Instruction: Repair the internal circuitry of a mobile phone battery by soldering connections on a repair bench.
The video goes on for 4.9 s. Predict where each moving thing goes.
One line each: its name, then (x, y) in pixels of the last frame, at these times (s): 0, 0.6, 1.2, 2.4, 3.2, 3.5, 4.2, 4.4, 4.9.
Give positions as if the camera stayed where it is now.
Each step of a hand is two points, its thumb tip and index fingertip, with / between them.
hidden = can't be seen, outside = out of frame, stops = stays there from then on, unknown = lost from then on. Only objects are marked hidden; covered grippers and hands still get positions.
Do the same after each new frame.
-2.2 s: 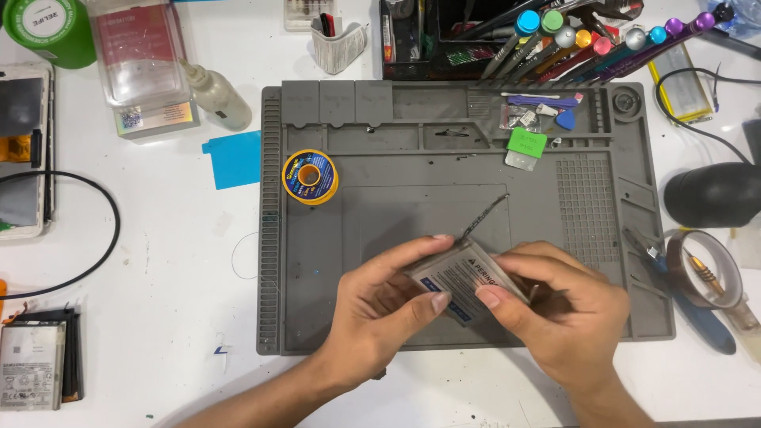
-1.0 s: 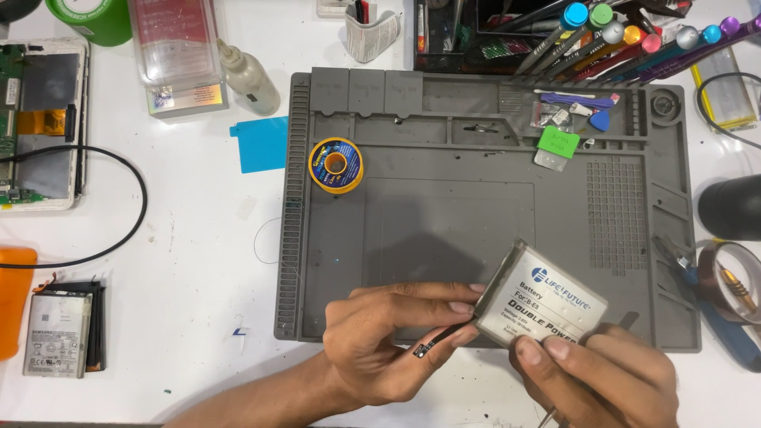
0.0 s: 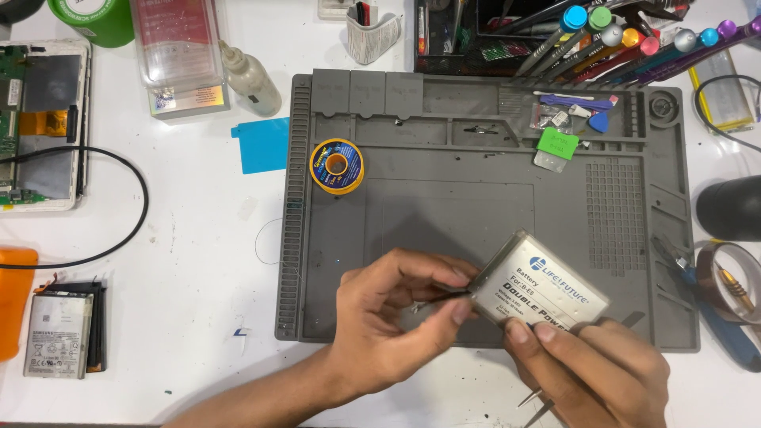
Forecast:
silver phone battery with flex cable: (539, 292) (521, 285) (490, 251) (481, 279) (473, 258) (474, 258) (448, 296) (451, 295) (444, 262)
metal tweezers: (536, 407) (512, 388) (577, 320) (533, 279) (520, 277) (511, 281) (546, 304) (498, 317) (565, 315)
left hand: (467, 309)/(457, 286) (450, 271)/(449, 271) (464, 262)/(474, 266) (466, 280)/(473, 269) (471, 277)/(466, 251) (471, 278)/(464, 251) (448, 296)/(442, 296) (443, 296)/(436, 298) (430, 285)/(437, 294)
right hand: (515, 322)/(518, 330) (512, 303)/(495, 316) (555, 347)/(569, 285) (508, 270)/(500, 259) (488, 277)/(491, 277) (494, 286)/(493, 291) (495, 297)/(492, 288) (483, 300)/(476, 285) (515, 284)/(517, 305)

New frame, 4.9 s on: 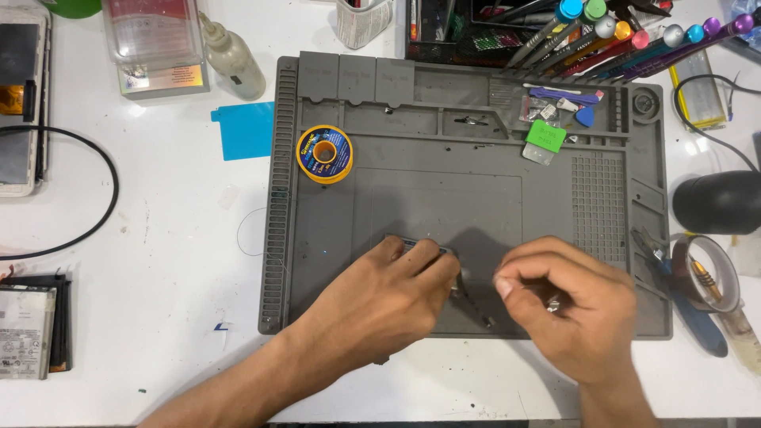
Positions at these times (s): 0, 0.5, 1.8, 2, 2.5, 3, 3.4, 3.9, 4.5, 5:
silver phone battery with flex cable: (433, 252) (452, 253) hidden hidden (486, 283) (488, 290) (487, 273) (487, 265) stops
metal tweezers: (553, 304) (526, 305) (508, 312) hidden hidden hidden (536, 246) (522, 257) (526, 260) (527, 262)
left hand: (418, 275)/(425, 284) (423, 256)/(426, 272) (428, 276)/(420, 297) (426, 281)/(433, 293) (472, 284)/(464, 278) (457, 266)/(460, 253) (456, 263)/(455, 251) (458, 269)/(463, 262) (466, 273)/(465, 267) (469, 287)/(467, 260)
right hand: (505, 273)/(505, 295) (464, 290)/(466, 279) (467, 280)/(468, 283) (500, 264)/(502, 260) (482, 289)/(483, 258) (492, 283)/(490, 271) (490, 263)/(502, 213) (482, 261)/(509, 241) (484, 263)/(515, 264) (491, 257)/(518, 270)

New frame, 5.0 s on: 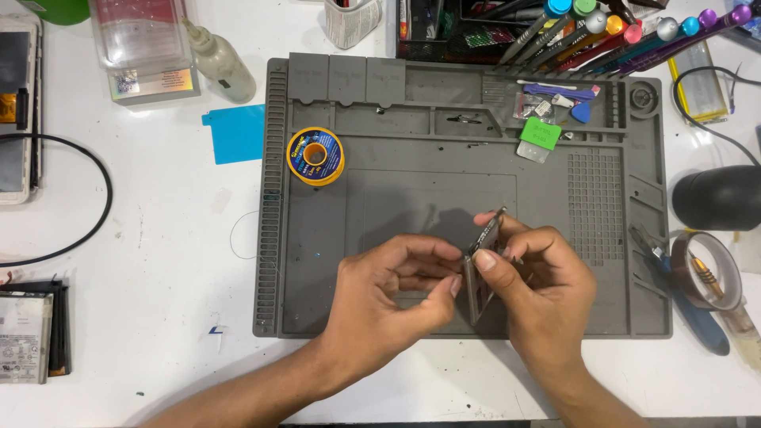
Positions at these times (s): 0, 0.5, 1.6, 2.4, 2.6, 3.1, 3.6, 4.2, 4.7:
silver phone battery with flex cable: (482, 269) (485, 262) (526, 294) (537, 319) (536, 320) (529, 293) (496, 288) (455, 252) (448, 252)
metal tweezers: (518, 262) hidden (586, 292) (604, 289) (603, 291) (585, 279) (556, 281) (577, 255) (564, 231)
small scrap of clear tape: hidden hidden (446, 257) (431, 264) (453, 262) (463, 258) (442, 201) stops
left hand: (458, 288)/(456, 260) (448, 265)/(451, 262) (442, 261)/(445, 257) (429, 265)/(442, 255) (449, 264)/(446, 261) (423, 265)/(450, 263) (480, 301)/(469, 274) (455, 261)/(461, 235) (449, 257)/(457, 246)
right hand: (482, 257)/(510, 269) (481, 260)/(523, 267) (529, 295)/(542, 281) (561, 308)/(550, 294) (560, 311)/(546, 295) (533, 305)/(543, 281) (488, 313)/(507, 284) (532, 240)/(534, 232) (532, 236)/(531, 186)

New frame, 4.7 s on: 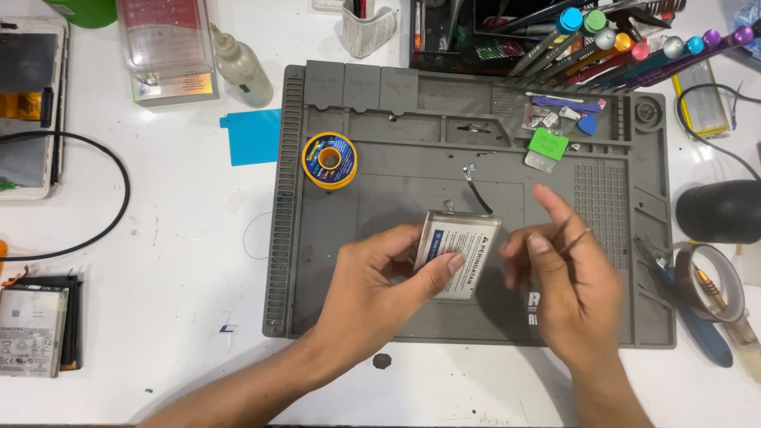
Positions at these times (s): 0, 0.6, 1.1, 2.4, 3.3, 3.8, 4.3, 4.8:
silver phone battery with flex cable: (457, 256) (457, 251) (461, 252) (447, 263) (463, 271) (447, 258) (458, 250) (426, 224)
metal tweezers: (568, 238) (554, 264) (547, 261) (565, 275) (550, 281) (526, 304) (578, 319) (590, 242)
long strip of clear tape: hidden hidden hidden hidden (496, 240) (473, 265) (498, 298) (524, 259)
left hand: (457, 260)/(465, 249) (457, 257)/(466, 241) (460, 260)/(467, 252) (448, 265)/(454, 260) (464, 276)/(468, 252) (448, 261)/(452, 244) (443, 254)/(462, 246) (433, 243)/(451, 218)
right hand: (537, 242)/(537, 193) (529, 244)/(532, 239) (527, 243)/(530, 233) (515, 256)/(523, 260) (496, 251)/(506, 240) (478, 285)/(479, 286) (523, 326)/(518, 321) (555, 259)/(551, 276)

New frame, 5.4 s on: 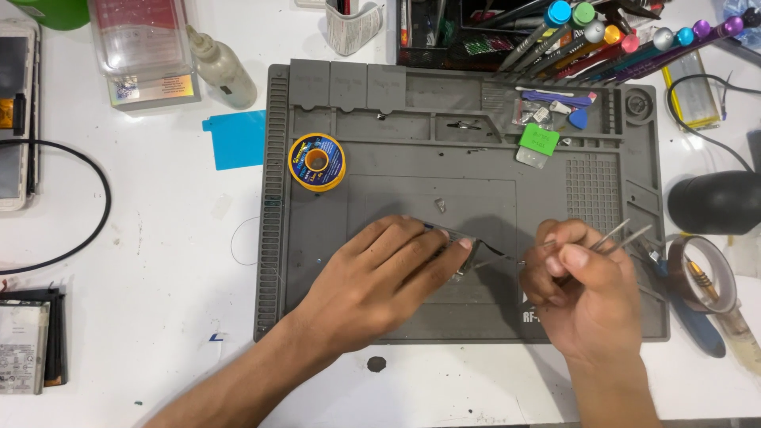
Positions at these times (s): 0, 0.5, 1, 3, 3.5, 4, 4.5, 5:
silver phone battery with flex cable: (442, 246) (469, 266) (477, 271) (455, 281) (458, 289) (458, 289) (463, 309) (451, 308)
metal tweezers: (609, 243) (529, 274) (550, 270) hidden hidden hidden hidden hidden
long strip of clear tape: (511, 257) (482, 264) (506, 264) hidden hidden hidden hidden hidden
left hand: (445, 252)/(464, 244) (443, 265)/(462, 274) (462, 279)/(490, 283) (481, 322)/(497, 319) (483, 330)/(499, 327) (486, 338)/(501, 331) (482, 363)/(505, 355) (481, 360)/(499, 359)
right hand: (565, 254)/(557, 250) (489, 274)/(491, 268) (520, 258)/(520, 267) unknown

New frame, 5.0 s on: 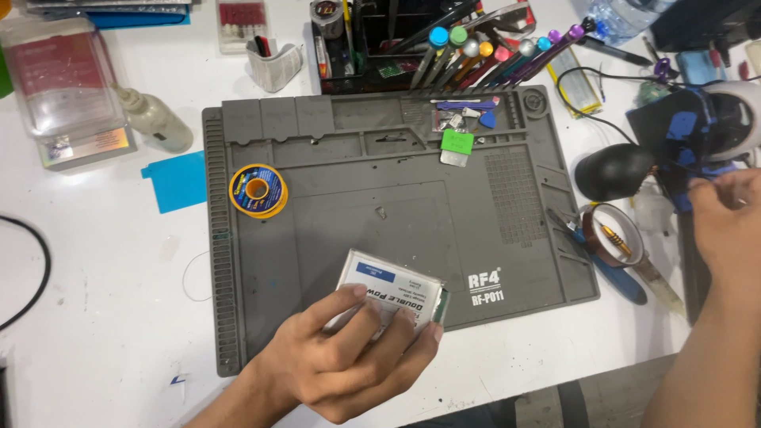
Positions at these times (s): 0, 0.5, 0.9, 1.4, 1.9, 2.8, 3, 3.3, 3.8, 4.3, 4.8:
silver phone battery with flex cable: (388, 297) (386, 300) (375, 296) (339, 253) (346, 262) (370, 279) (363, 278) (367, 277) (374, 289) (430, 218) (430, 223)
metal tweezers: hidden (713, 186) (748, 193) (469, 249) (469, 249) (469, 249) (469, 249) (469, 249) (469, 249) hidden hidden
small scrap of clear tape: (380, 213) (380, 213) (380, 213) (380, 213) (642, 199) (670, 181) hidden hidden hidden hidden hidden
left hand: (420, 338)/(434, 333) (425, 334)/(434, 332) (418, 331)/(421, 327) (373, 272)/(386, 277) (386, 277)/(393, 290) (394, 284)/(415, 302) (390, 282)/(406, 301) (388, 295)/(414, 303) (372, 345)/(381, 341) (402, 269)/(395, 253) (388, 270)/(388, 263)
right hand: (700, 180)/(720, 189) (692, 169)/(708, 167) (727, 167)/(738, 165) (398, 230)/(403, 201) (651, 203)/(652, 198) (691, 198)/(682, 183) (703, 182)/(687, 174) (680, 176)/(689, 186) (461, 251)/(434, 236) (433, 254)/(426, 232) (426, 261)/(430, 249)

